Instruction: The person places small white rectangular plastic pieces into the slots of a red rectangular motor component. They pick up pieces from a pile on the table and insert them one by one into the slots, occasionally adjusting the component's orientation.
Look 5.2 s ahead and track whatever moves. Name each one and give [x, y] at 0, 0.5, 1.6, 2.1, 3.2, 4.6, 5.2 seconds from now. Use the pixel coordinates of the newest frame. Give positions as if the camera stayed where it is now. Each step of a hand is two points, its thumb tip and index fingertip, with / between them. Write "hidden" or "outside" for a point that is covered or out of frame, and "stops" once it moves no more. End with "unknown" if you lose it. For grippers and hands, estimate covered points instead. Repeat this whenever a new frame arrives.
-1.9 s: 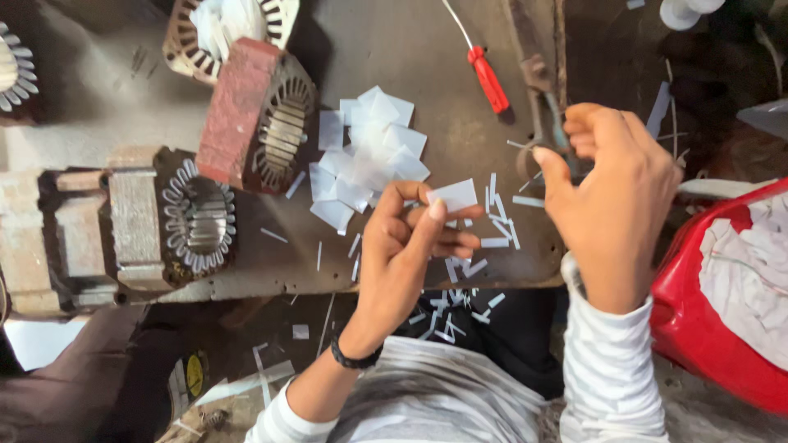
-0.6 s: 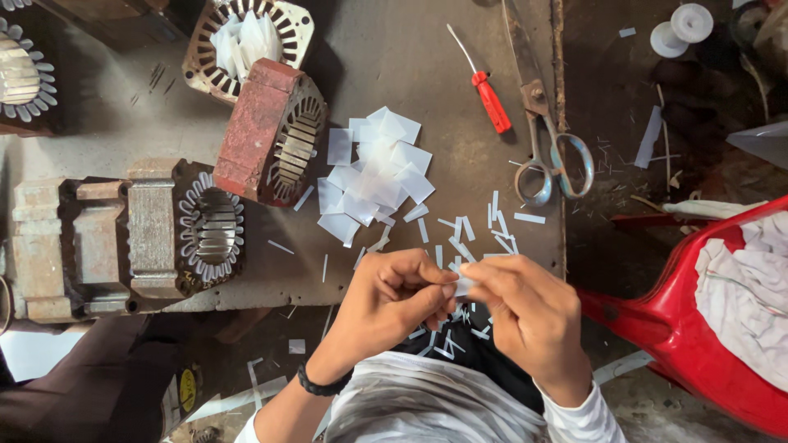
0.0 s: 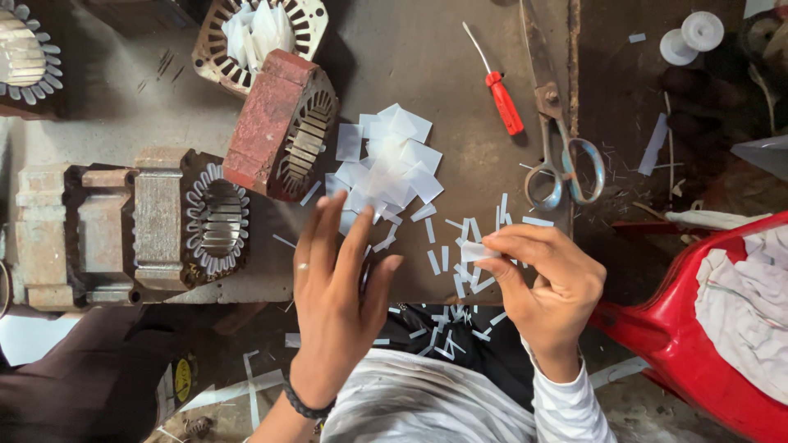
red motor stator core: [280, 126] [280, 126] [280, 126] [280, 126] [310, 106] [391, 207] [391, 206]
pile of white plastic pieces: [385, 162] [399, 154] [472, 124] [458, 117] stops
white rectangular plastic piece: [478, 251] [482, 248] [499, 233] [501, 232] [489, 224] [429, 232] hidden
left hand: [395, 256]/[367, 208] [461, 205]/[388, 132] [501, 143]/[466, 78] [462, 213]/[421, 133] [355, 103]/[295, 42] [418, 210]/[361, 128] [415, 211]/[374, 133]
right hand: [480, 254]/[496, 238] [482, 253]/[498, 235] [499, 236]/[518, 222] [503, 237]/[520, 221] [498, 225]/[513, 217] [421, 230]/[427, 215] [426, 219]/[445, 205]

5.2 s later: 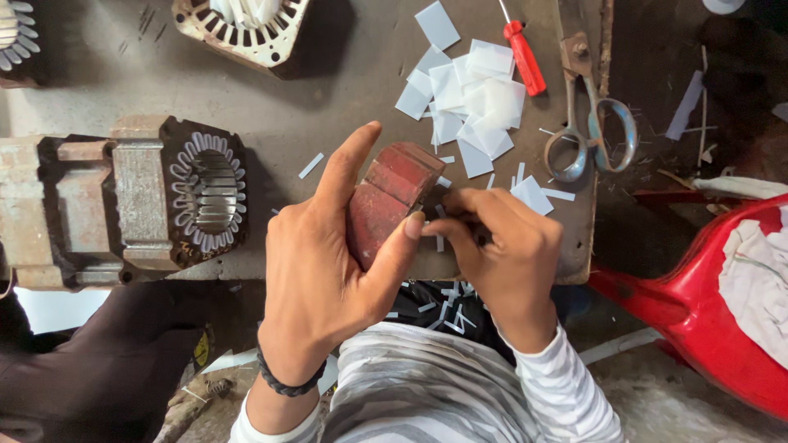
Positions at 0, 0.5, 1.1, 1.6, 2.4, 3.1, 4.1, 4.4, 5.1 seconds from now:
red motor stator core: [392, 199] [386, 197] [401, 201] [395, 215] [395, 215] [395, 215] [406, 182] stops
white rectangular plastic piece: [531, 196] [531, 196] [507, 251] [522, 252] [504, 280] [486, 296] [429, 208] stops
left hand: [417, 216]/[369, 123] [401, 216]/[359, 120] [381, 194]/[336, 128] [458, 324]/[472, 310] [482, 286]/[486, 275] [467, 302]/[463, 302] [360, 230]/[345, 145] [368, 220]/[361, 151] [354, 225]/[367, 162]
right hand: [430, 214]/[452, 199] [496, 217]/[535, 186] [508, 276]/[512, 269] [512, 260]/[540, 235] [516, 273]/[527, 269] [496, 294]/[494, 276] [440, 209]/[447, 200] [437, 199]/[442, 186] [440, 206]/[458, 193]

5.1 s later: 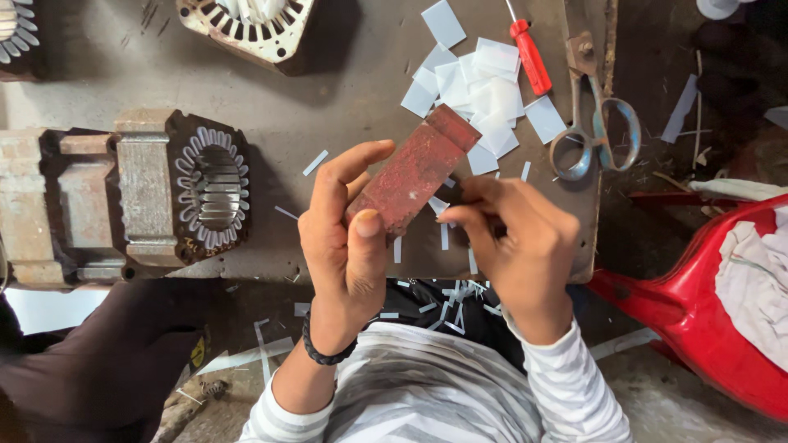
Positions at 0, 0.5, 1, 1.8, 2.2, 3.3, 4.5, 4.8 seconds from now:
red motor stator core: [415, 171] [415, 189] [403, 206] [402, 209] [402, 209] [402, 209] [413, 188] [413, 189]
white rectangular plastic piece: [545, 119] [545, 119] [530, 172] [495, 212] [492, 220] [474, 299] [423, 236] [418, 233]
left hand: [367, 215]/[377, 155] [374, 240]/[375, 166] [366, 264]/[344, 184] [466, 315]/[488, 299] [466, 298]/[466, 270] [464, 304]/[467, 304] [395, 218]/[423, 175] [395, 221]/[419, 176]
right hand: [448, 201]/[466, 188] [520, 153]/[561, 126] [498, 226]/[530, 184] [510, 274]/[523, 275] [505, 215]/[509, 214] [494, 299]/[488, 287] [414, 244]/[429, 221] [421, 239]/[431, 225]

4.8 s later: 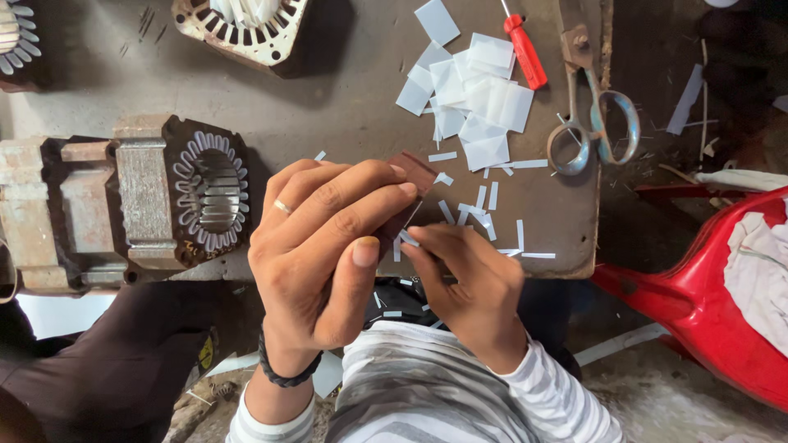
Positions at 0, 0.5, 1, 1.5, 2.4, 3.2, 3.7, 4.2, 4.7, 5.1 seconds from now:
red motor stator core: [399, 197] [387, 202] [388, 206] [388, 210] [388, 210] [388, 210] [394, 200] [416, 173] [428, 168] [431, 159]
white rectangular plastic piece: [486, 151] [486, 151] [472, 161] [476, 185] [470, 294] [456, 297] [438, 246] hidden hidden hidden
left hand: [373, 233]/[399, 186] [356, 226]/[390, 185] [422, 176]/[442, 149] [441, 376]/[438, 363] [456, 300]/[458, 284] [351, 303]/[350, 288] [343, 262]/[290, 156] [378, 192]/[324, 116] [393, 179]/[349, 96] [404, 171]/[357, 93]
right hand: [412, 245]/[421, 231] [400, 222]/[435, 210] [475, 172]/[468, 138] [486, 179]/[493, 170] [496, 273]/[500, 280] [476, 287]/[475, 280] [456, 242]/[464, 232] [440, 203]/[445, 191] [439, 216]/[449, 200] [443, 184]/[471, 168]

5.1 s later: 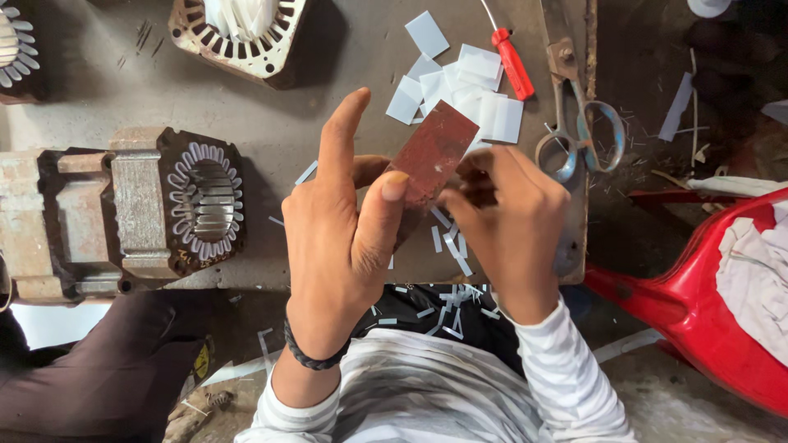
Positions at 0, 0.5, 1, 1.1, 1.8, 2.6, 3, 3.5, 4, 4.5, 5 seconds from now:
red motor stator core: [428, 160] [403, 191] [370, 225] [367, 227] [367, 227] [367, 227] [367, 227] [396, 197] [416, 180] [429, 167] [422, 161]
white rectangular plastic piece: hidden hidden [486, 191] [485, 196] [468, 250] [466, 312] [459, 305] [430, 218] hidden hidden hidden
left hand: [404, 168]/[357, 96] [344, 220]/[345, 122] [305, 280]/[240, 204] [306, 333]/[247, 295] [467, 303]/[439, 254] [448, 321]/[455, 313] [421, 333]/[410, 307] [377, 288]/[335, 167] [427, 234]/[376, 147] [451, 203]/[393, 127] [449, 196]/[381, 102]
right hand: [440, 185]/[467, 169] [482, 177]/[497, 148] [480, 202]/[503, 170] [475, 202]/[500, 182] [490, 236]/[488, 224] [484, 297]/[482, 296] [486, 292]/[475, 289] [444, 222]/[453, 215] [447, 204]/[452, 192] [446, 211]/[453, 202] [431, 175]/[470, 167]

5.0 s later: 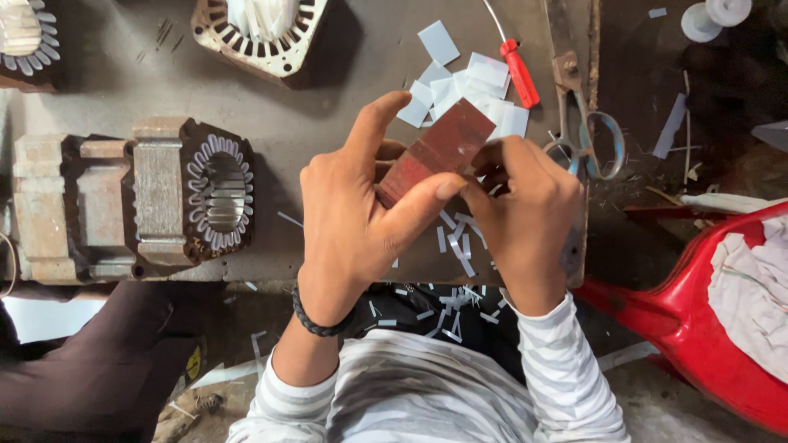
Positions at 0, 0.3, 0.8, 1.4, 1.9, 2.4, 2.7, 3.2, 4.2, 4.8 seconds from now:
red motor stator core: [437, 155] [419, 177] [395, 226] [395, 226] [395, 226] [395, 226] [395, 226] [422, 198] [438, 174] [441, 179]
white rectangular plastic piece: [487, 168] [487, 168] [483, 208] [492, 252] [493, 297] [479, 310] [479, 282] [457, 215] hidden hidden
left hand: [466, 182]/[404, 94] [421, 213]/[389, 120] [347, 326]/[294, 239] [482, 312]/[459, 259] [480, 307]/[478, 290] [472, 314]/[472, 314] [343, 322]/[312, 268] [419, 258]/[390, 227] [450, 183]/[417, 154] [455, 194]/[415, 157]
right hand: [446, 168]/[484, 162] [507, 169]/[525, 149] [479, 236]/[486, 224] [513, 234]/[515, 227] [516, 281]/[522, 285] [497, 303]/[488, 296] [496, 277]/[498, 269] [454, 229]/[462, 221] [446, 217]/[458, 197] [497, 169]/[509, 167]

